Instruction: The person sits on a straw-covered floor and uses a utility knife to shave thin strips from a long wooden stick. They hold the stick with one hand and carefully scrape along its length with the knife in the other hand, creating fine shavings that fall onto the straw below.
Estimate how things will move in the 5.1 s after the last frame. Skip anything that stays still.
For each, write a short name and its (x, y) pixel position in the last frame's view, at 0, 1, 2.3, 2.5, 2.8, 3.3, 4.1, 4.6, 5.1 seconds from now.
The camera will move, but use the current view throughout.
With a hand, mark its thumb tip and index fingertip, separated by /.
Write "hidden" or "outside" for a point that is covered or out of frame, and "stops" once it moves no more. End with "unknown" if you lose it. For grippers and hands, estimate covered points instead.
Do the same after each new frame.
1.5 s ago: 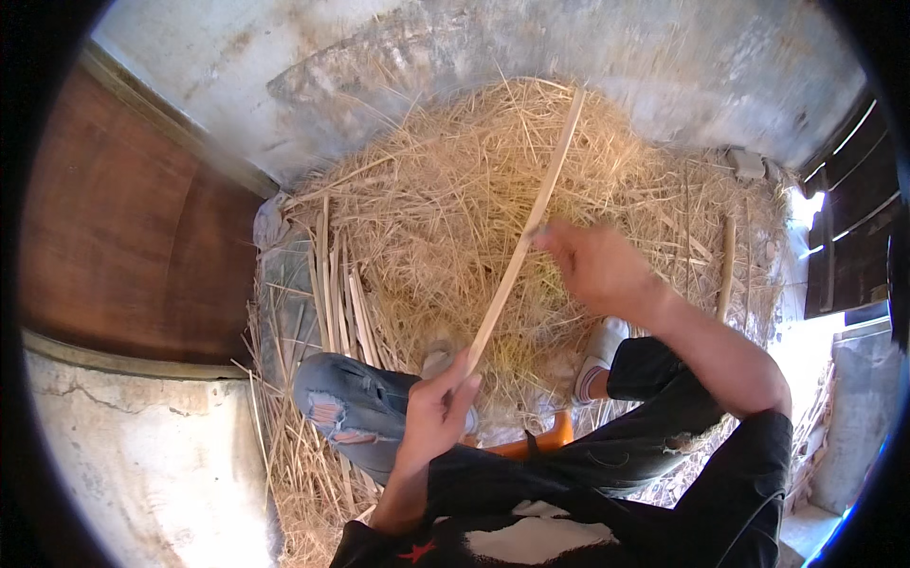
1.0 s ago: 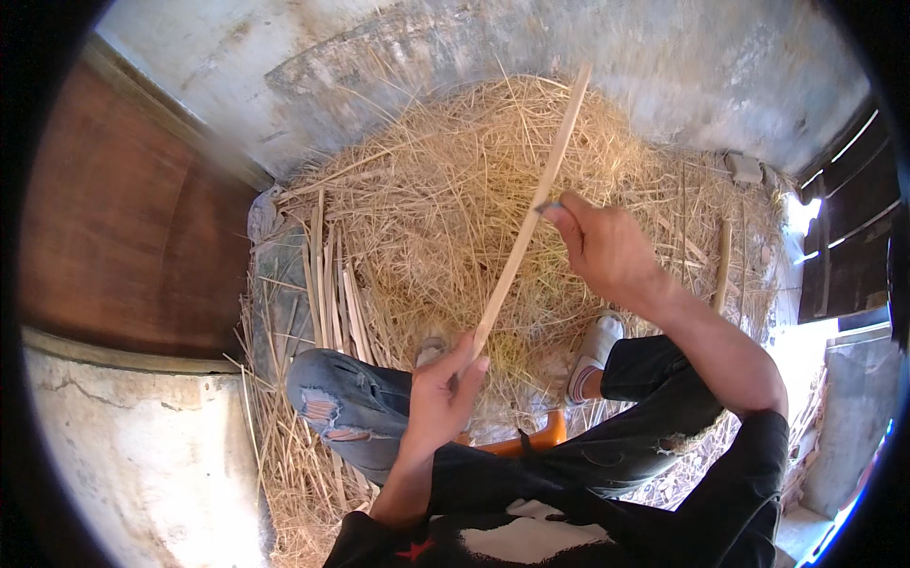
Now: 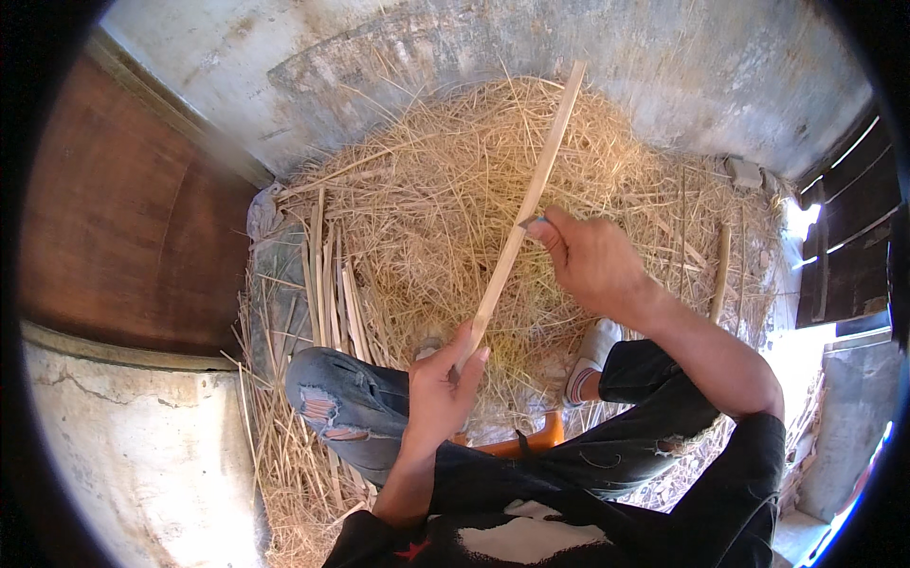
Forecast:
blue utility knife: (536, 220) (495, 304) (550, 226) (516, 281) (508, 310) (512, 313) (521, 275) (539, 230) (523, 255)
left hand: (479, 357)/(467, 327) (476, 349)/(466, 319) (484, 350)/(490, 325) (484, 353)/(492, 328) (486, 347)/(493, 321) (489, 347)/(498, 332) (488, 343)/(480, 310) (484, 345)/(474, 314) (479, 340)/(471, 310)
right hand: (533, 248)/(537, 244) (502, 314)/(504, 302) (535, 238)/(550, 238) (514, 284)/(526, 274) (507, 305)/(522, 297) (490, 322)/(527, 323) (525, 272)/(542, 268) (524, 261)/(541, 262) (508, 284)/(526, 281)

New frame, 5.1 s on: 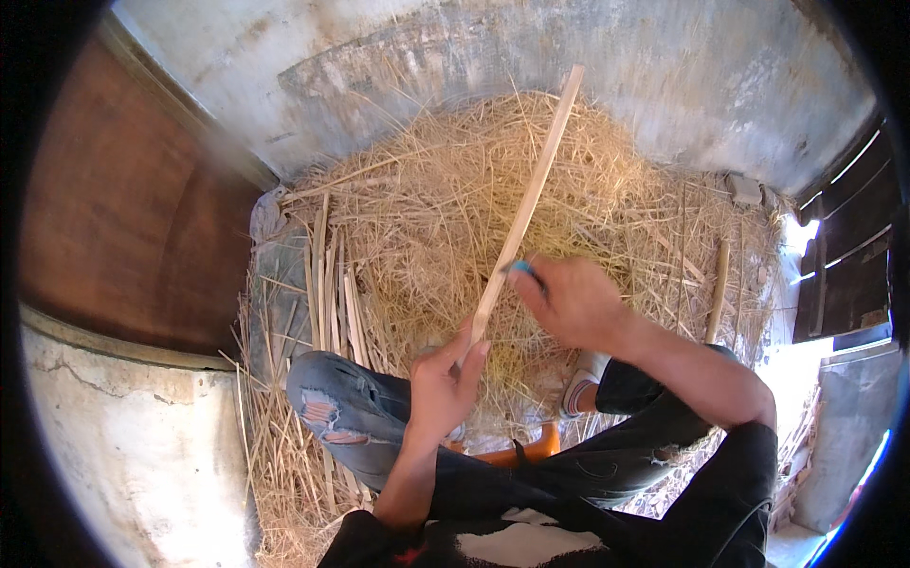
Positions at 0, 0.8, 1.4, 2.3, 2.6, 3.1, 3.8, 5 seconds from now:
long flat wooden stick: (525, 213) (537, 220) (530, 232) (530, 216) (533, 211) (537, 210) (533, 238) (527, 237)
blue utility knife: (523, 268) (504, 329) (549, 243) (525, 278) (517, 307) (516, 310) (552, 246) (577, 215)
left hand: (479, 350)/(471, 321) (487, 357)/(478, 328) (484, 355)/(475, 326) (484, 346)/(474, 319) (484, 344)/(474, 318) (487, 348)/(479, 320) (486, 350)/(501, 340) (478, 359)/(487, 343)
right hand: (508, 296)/(526, 293) (495, 340)/(519, 352) (533, 265)/(552, 268) (511, 295)/(526, 295) (503, 307)/(518, 306) (497, 328)/(508, 324) (522, 258)/(538, 270) (561, 222)/(577, 230)

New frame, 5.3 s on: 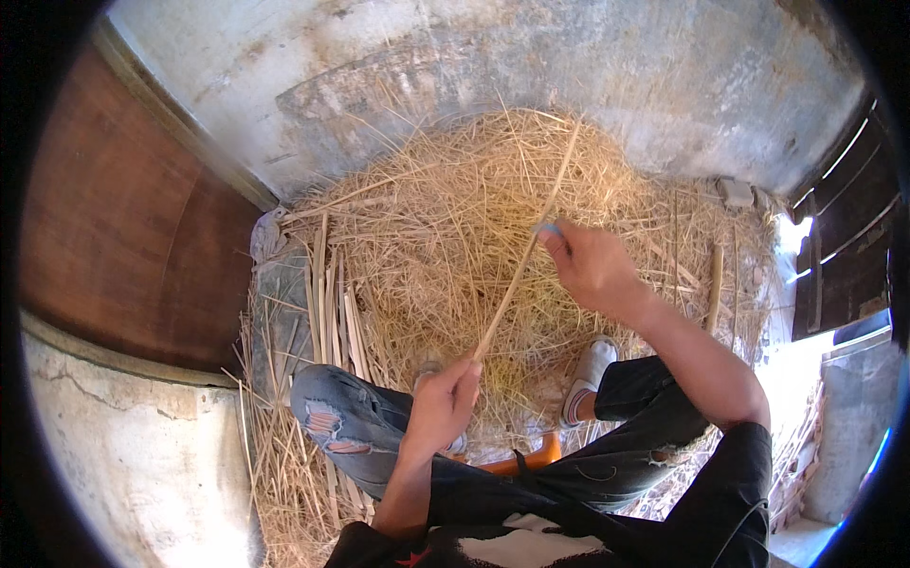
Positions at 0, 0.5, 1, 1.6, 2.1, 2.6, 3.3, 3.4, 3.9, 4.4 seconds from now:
long flat wooden stick: (529, 250) (518, 240) (509, 239) (517, 234) (522, 228) (518, 231) (500, 259) (499, 259) (507, 241) (508, 240)
blue utility knife: (550, 230) (498, 310) (504, 276) (487, 312) (510, 320) (507, 300) (499, 357) (499, 359) (506, 366) (508, 363)
left hand: (477, 369)/(481, 351) (471, 362)/(472, 341) (470, 359)/(475, 340) (473, 361)/(481, 344) (493, 362)/(476, 332) (480, 355)/(485, 333) (491, 369)/(482, 326) (490, 373)/(483, 328) (486, 365)/(484, 334) (486, 365)/(486, 343)
right hand: (540, 245)/(555, 250) (505, 295)/(519, 294) (497, 295)/(518, 300) (487, 327)/(511, 341) (487, 339)/(510, 337) (507, 316)/(517, 314) (489, 376)/(499, 364) (487, 378)/(500, 374) (492, 381)/(518, 392) (492, 378)/(515, 388)

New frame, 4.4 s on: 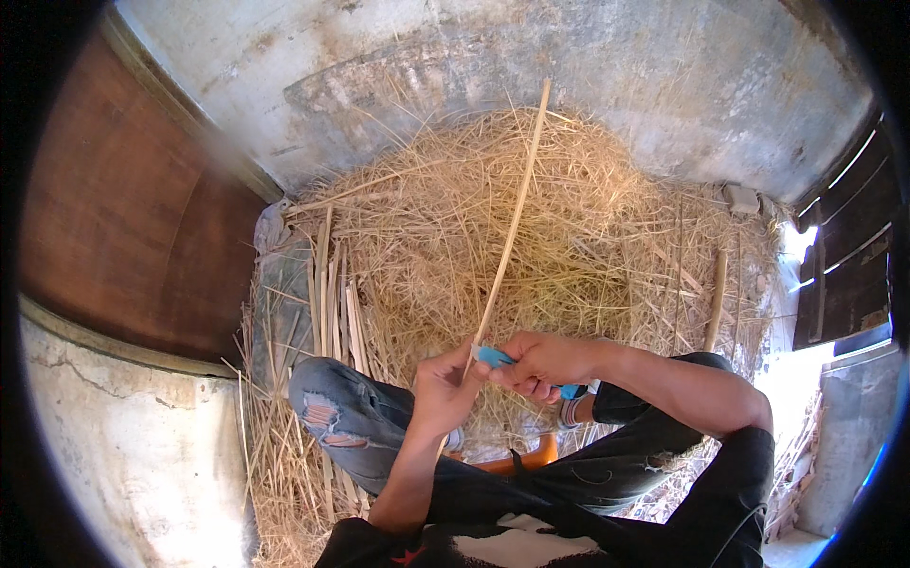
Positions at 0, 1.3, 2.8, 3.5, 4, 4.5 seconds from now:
long flat wooden stick: (510, 239) (513, 266) (511, 243) (514, 237) (533, 242) (523, 234)
blue utility knife: (506, 362) (502, 365) (518, 312) (511, 333) (553, 258) (537, 268)
left hand: (485, 363)/(486, 341) (485, 363)/(499, 354) (486, 367)/(481, 326) (483, 360)/(472, 323) (492, 374)/(487, 333) (474, 376)/(474, 340)
right hand: (490, 377)/(512, 388) (494, 382)/(503, 389) (489, 335)/(498, 330) (497, 347)/(506, 348) (522, 268)/(519, 271) (537, 277)/(546, 271)

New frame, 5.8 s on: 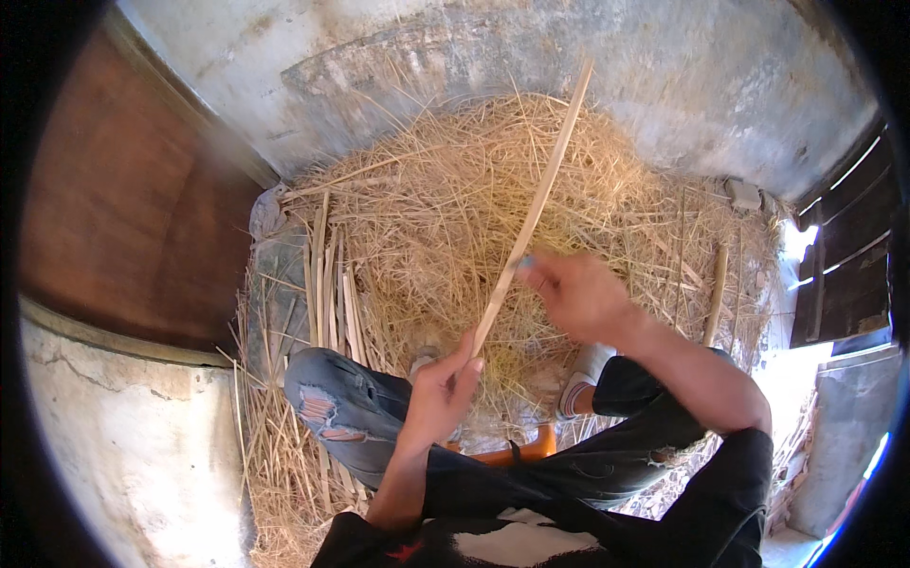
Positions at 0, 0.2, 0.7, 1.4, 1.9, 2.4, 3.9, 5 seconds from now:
long flat wooden stick: (532, 220) (533, 210) (538, 208) (530, 213) (529, 220) (532, 216) (544, 242) (511, 243)
blue utility knife: (525, 263) (506, 304) (521, 281) (528, 252) (528, 248) (522, 270) (584, 213) (499, 341)
left hand: (479, 364)/(474, 328) (482, 359)/(475, 322) (478, 358)/(472, 323) (479, 360)/(477, 329) (476, 363)/(483, 332) (479, 359)/(486, 328) (463, 413)/(466, 375) (459, 344)/(486, 323)
right hand: (526, 266)/(536, 263) (516, 299)/(522, 292) (525, 280)/(528, 275) (517, 279)/(523, 279) (515, 287)/(531, 283) (512, 296)/(532, 298) (564, 212)/(585, 229) (492, 349)/(504, 345)

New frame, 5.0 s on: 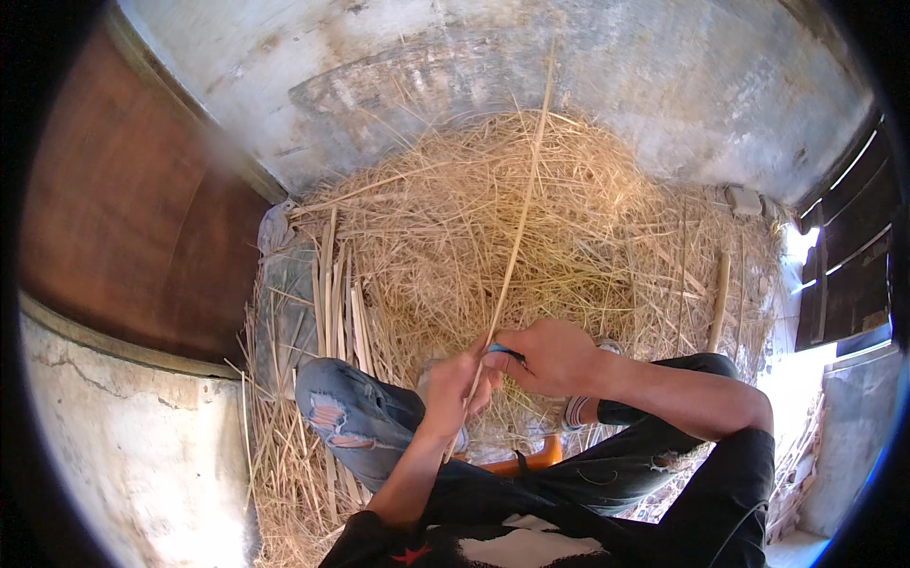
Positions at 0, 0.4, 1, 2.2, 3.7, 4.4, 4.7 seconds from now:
long flat wooden stick: (513, 256) (506, 247) (488, 238) (539, 248) (513, 240) (444, 240) (480, 326)
blue utility knife: (503, 351) (522, 333) (524, 413) (553, 249) (506, 304) (534, 300) (557, 304)
left hand: (465, 354)/(491, 334) (436, 341)/(486, 326) (437, 325)/(474, 310) (480, 383)/(495, 355) (476, 363)/(489, 338) (485, 360)/(462, 322) (426, 365)/(413, 328)
right hand: (496, 358)/(508, 354) (502, 360)/(513, 347) (529, 438)/(520, 425) (549, 244)/(561, 250) (507, 314)/(523, 314) (531, 310)/(515, 276) (549, 302)/(522, 291)

